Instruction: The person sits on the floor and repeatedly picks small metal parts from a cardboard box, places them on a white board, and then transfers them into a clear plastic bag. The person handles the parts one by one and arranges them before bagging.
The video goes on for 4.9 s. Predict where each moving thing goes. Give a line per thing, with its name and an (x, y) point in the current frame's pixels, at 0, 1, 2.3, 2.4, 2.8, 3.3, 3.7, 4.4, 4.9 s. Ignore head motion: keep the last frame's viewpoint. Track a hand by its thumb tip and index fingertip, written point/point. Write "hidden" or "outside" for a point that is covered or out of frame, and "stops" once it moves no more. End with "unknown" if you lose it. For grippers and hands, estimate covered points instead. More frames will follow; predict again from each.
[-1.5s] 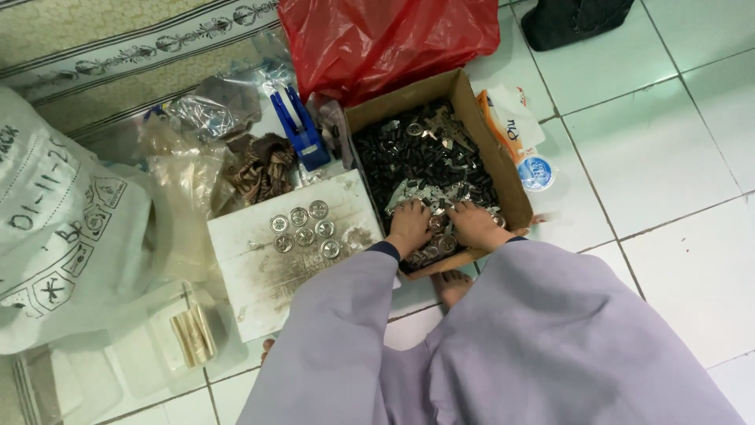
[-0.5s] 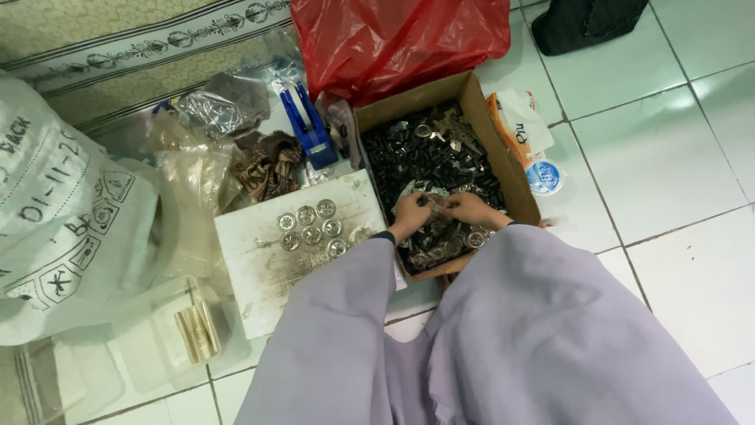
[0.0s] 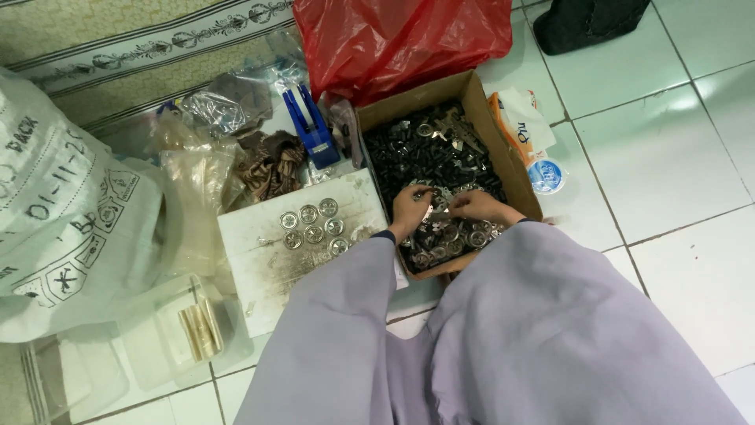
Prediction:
round copper-tinted metal part: (436, 199) (421, 191) (319, 249) stops
left hand: (430, 195)/(430, 189) (421, 192)/(414, 184) (320, 240)/(312, 208) (321, 242)/(316, 208) (332, 247)/(327, 218) (330, 242)/(324, 210) (329, 235)/(324, 204) (436, 215)/(433, 193) (429, 236)/(419, 214)
right hand: (444, 213)/(448, 211) (423, 191)/(420, 198) (338, 243)/(321, 213) (335, 244)/(323, 216) (346, 246)/(333, 223) (341, 244)/(329, 219) (345, 237)/(330, 212) (455, 210)/(453, 182) (457, 240)/(452, 215)

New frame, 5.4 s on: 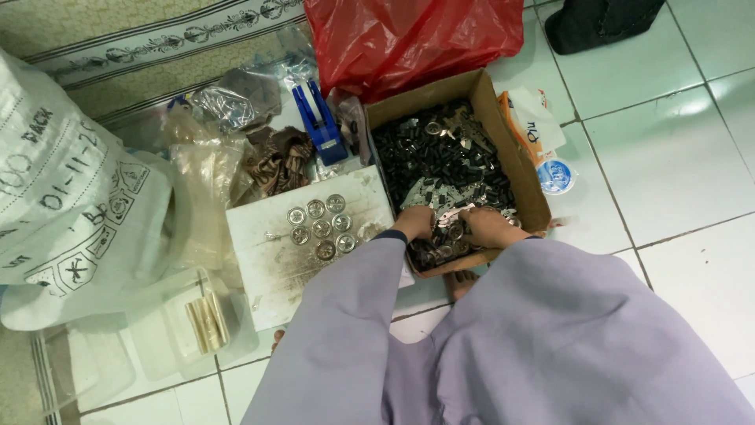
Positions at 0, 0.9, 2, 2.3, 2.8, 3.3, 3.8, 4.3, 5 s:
round silver metal part: hidden (447, 192) (448, 181) (419, 188) (343, 213) (307, 243) stops
left hand: (428, 232)/(431, 226) (447, 193)/(442, 187) (443, 180)/(449, 173) (418, 200)/(417, 172) (334, 229)/(331, 214) (303, 245)/(300, 233) (303, 249)/(294, 237) (306, 248)/(299, 229) (315, 242)/(313, 215)
right hand: (464, 239)/(461, 217) (447, 200)/(451, 196) (460, 174)/(450, 176) (422, 189)/(426, 175) (355, 219)/(350, 205) (343, 255)/(330, 242) (343, 263)/(325, 248) (347, 262)/(322, 245) (341, 240)/(323, 215)

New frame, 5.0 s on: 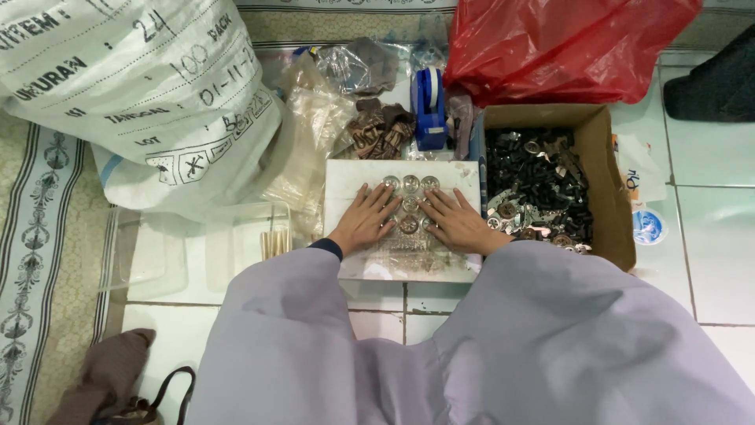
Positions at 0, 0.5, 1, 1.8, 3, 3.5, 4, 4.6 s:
round silver metal part: hidden hidden hidden (529, 213) (384, 203) (379, 209) stops
left hand: (396, 223)/(402, 197) (477, 210)/(484, 179) (515, 218)/(519, 199) (517, 213)/(529, 192) (388, 212)/(386, 192) (381, 213)/(382, 205) (364, 198)/(363, 186) (316, 193)/(310, 186)
right hand: (424, 228)/(415, 200) (498, 196)/(503, 166) (538, 235)/(539, 208) (533, 229)/(535, 202) (419, 211)/(415, 193) (413, 220)/(408, 199) (396, 201)/(397, 183) (303, 178)/(308, 173)

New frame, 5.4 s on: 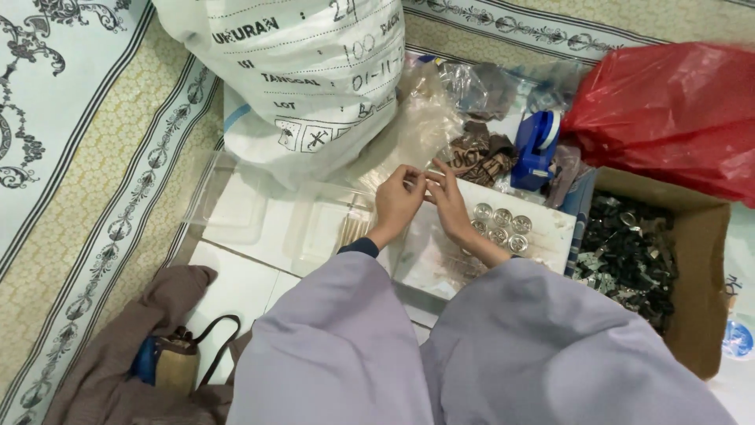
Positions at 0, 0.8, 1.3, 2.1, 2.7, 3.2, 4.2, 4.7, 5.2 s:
small clear plastic bag: (422, 179) (504, 223) (510, 224) (459, 214) (465, 218) (468, 231) (485, 230) (446, 211) (481, 221)
left hand: (424, 178)/(420, 176) (508, 209)/(497, 202) (530, 227)/(513, 221) (454, 189)/(449, 189) (471, 211)/(471, 205) (473, 211)/(469, 207) (485, 212)/(480, 209) (448, 177)/(445, 174) (488, 202)/(483, 195)
right hand: (431, 181)/(435, 158) (511, 238)/(509, 241) (512, 227)/(495, 230) (500, 224)/(486, 225) (466, 237)/(464, 222) (453, 243)/(456, 226) (502, 224)/(504, 211) (514, 228)/(515, 218) (510, 258)/(513, 238)

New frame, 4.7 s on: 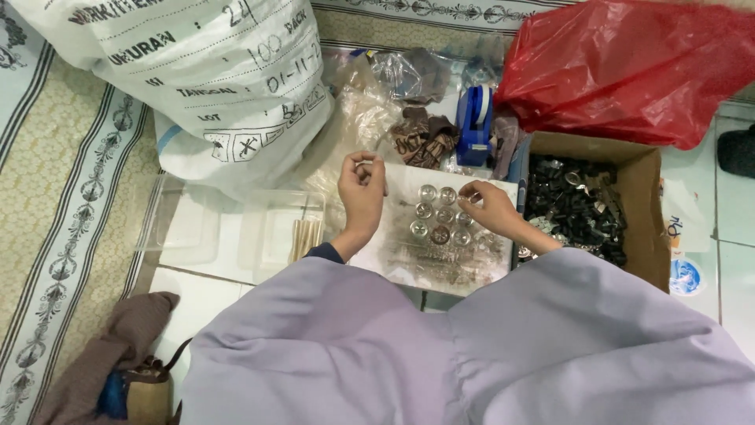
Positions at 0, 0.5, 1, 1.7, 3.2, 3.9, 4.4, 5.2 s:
round silver metal part: (464, 218) (464, 218) (461, 211) (458, 197) hidden hidden hidden hidden
round silver metal part: (461, 237) (461, 237) (461, 237) (461, 237) (465, 184) hidden hidden hidden
round copper-tinted metal part: (440, 235) (440, 235) (440, 235) (440, 235) (440, 235) (440, 235) (441, 235) (455, 201)
small clear plastic bag: (382, 195) (416, 199) (461, 226) (444, 217) (445, 210) (405, 169) (423, 176) (438, 208)
left hand: (378, 162)/(375, 159) (419, 180)/(415, 174) (471, 208)/(467, 204) (447, 199)/(445, 195) (444, 191)/(440, 188) (397, 158)/(392, 152) (424, 173)/(420, 166) (431, 199)/(429, 194)
right hand: (460, 203)/(461, 193) (465, 232)/(465, 213) (456, 233)/(461, 215) (456, 204)/(460, 195) (460, 182)/(470, 187) (467, 165)/(465, 172) (449, 240)/(440, 227) (457, 206)/(455, 200)

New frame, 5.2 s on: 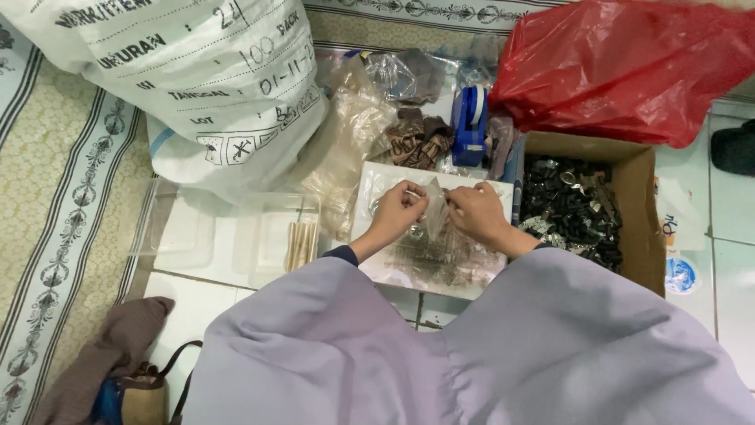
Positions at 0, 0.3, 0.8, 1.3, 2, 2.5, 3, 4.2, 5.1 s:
round silver metal part: (442, 215) (442, 215) (442, 215) (441, 213) (445, 201) (450, 187) hidden hidden hidden
small clear plastic bag: (433, 209) (433, 208) (401, 180) (399, 182) (437, 203) (433, 200) (412, 189) (433, 203) (434, 199)
left hand: (426, 201)/(423, 196) (428, 199)/(425, 194) (395, 163)/(391, 150) (397, 170)/(394, 150) (431, 187)/(426, 186) (429, 185)/(425, 183) (404, 174)/(402, 171) (421, 187)/(420, 184) (419, 184)/(418, 179)
right hand: (452, 207)/(450, 201) (461, 185)/(449, 188) (454, 183)/(446, 165) (442, 227)/(437, 209) (440, 226)/(442, 214) (441, 184)/(454, 184) (451, 149)/(445, 163) (414, 226)/(419, 214) (450, 178)/(457, 161)

